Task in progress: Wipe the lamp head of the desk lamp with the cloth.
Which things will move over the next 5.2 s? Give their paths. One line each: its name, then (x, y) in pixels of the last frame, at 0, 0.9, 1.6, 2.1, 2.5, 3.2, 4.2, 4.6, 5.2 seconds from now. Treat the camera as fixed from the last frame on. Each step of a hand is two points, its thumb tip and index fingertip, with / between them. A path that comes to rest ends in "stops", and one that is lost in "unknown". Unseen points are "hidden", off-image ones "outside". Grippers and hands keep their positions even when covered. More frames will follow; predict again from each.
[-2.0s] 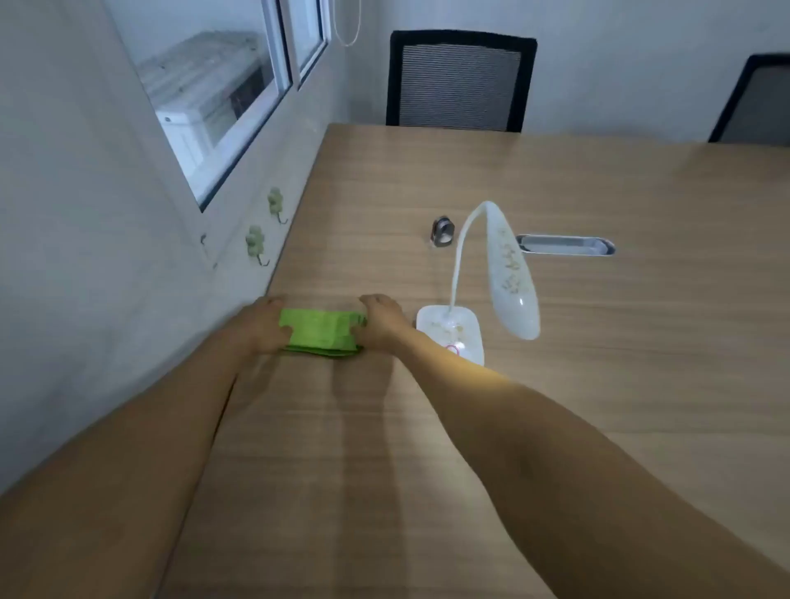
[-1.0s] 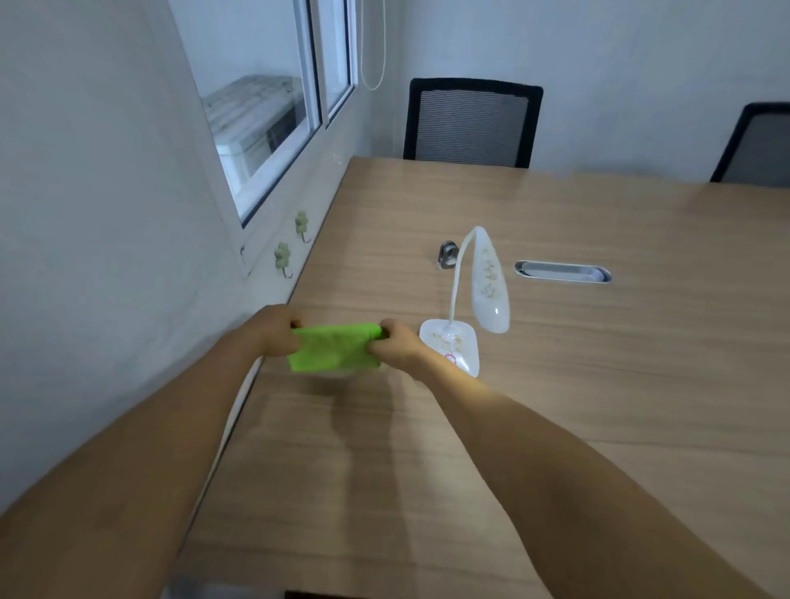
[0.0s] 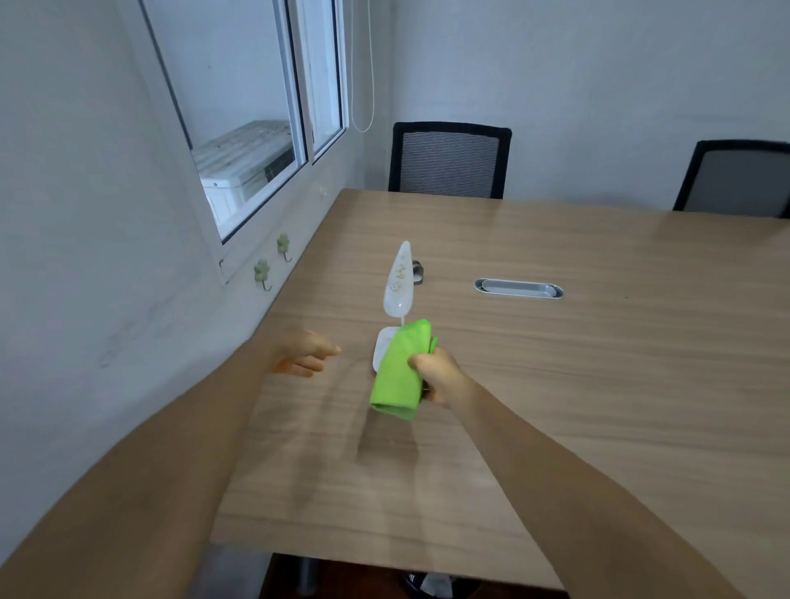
green cloth: (402, 368) (412, 262) (402, 263) (425, 270) (376, 319) (402, 290) (418, 299) (404, 281) (401, 290)
left hand: (342, 351)/(332, 349) (406, 248)/(415, 242) (404, 249)/(413, 241) (411, 245)/(415, 242) (415, 245)/(416, 243) (414, 246)/(416, 243) (415, 246)/(414, 244) (416, 245)/(414, 243) (409, 241)/(409, 243)
right hand: (408, 363)/(404, 353) (456, 271)/(423, 250) (445, 272)/(413, 260) (468, 278)/(442, 268) (424, 318)/(391, 319) (452, 291)/(420, 283) (462, 329)/(431, 303) (448, 304)/(422, 277) (446, 321)/(417, 290)

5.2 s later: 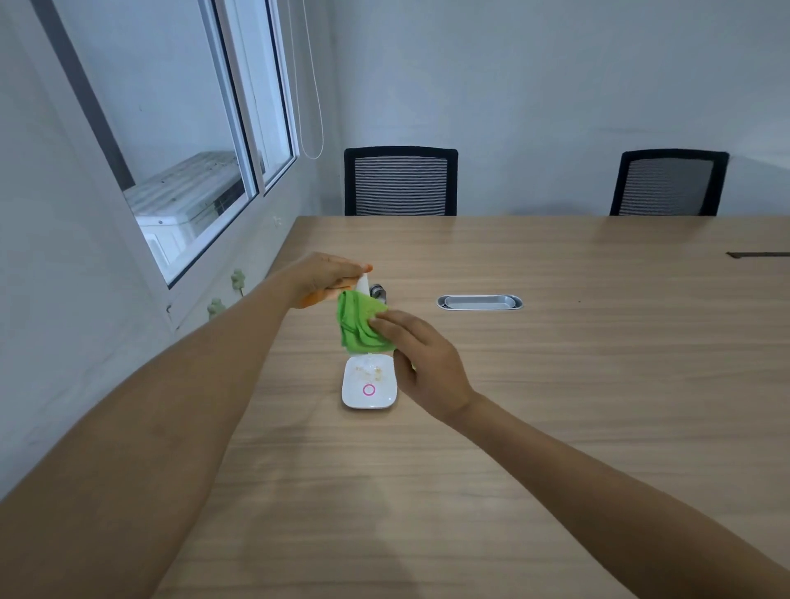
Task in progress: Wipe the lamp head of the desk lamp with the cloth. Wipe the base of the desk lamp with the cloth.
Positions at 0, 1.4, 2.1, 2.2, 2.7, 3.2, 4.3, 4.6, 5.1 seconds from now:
green cloth: (362, 322) (372, 378) (345, 378) (358, 379) (340, 367) (346, 374) (375, 378) (349, 398) (314, 390)
left hand: (367, 271)/(368, 271) (275, 455)/(268, 429) stops
right hand: (410, 349)/(378, 321) (398, 389)/(378, 369) (351, 385)/(345, 369) (352, 393)/(347, 379) (347, 409)/(347, 395) (354, 381)/(353, 376) (397, 388)/(382, 373) (372, 400)/(356, 383) (342, 415)/(330, 400)

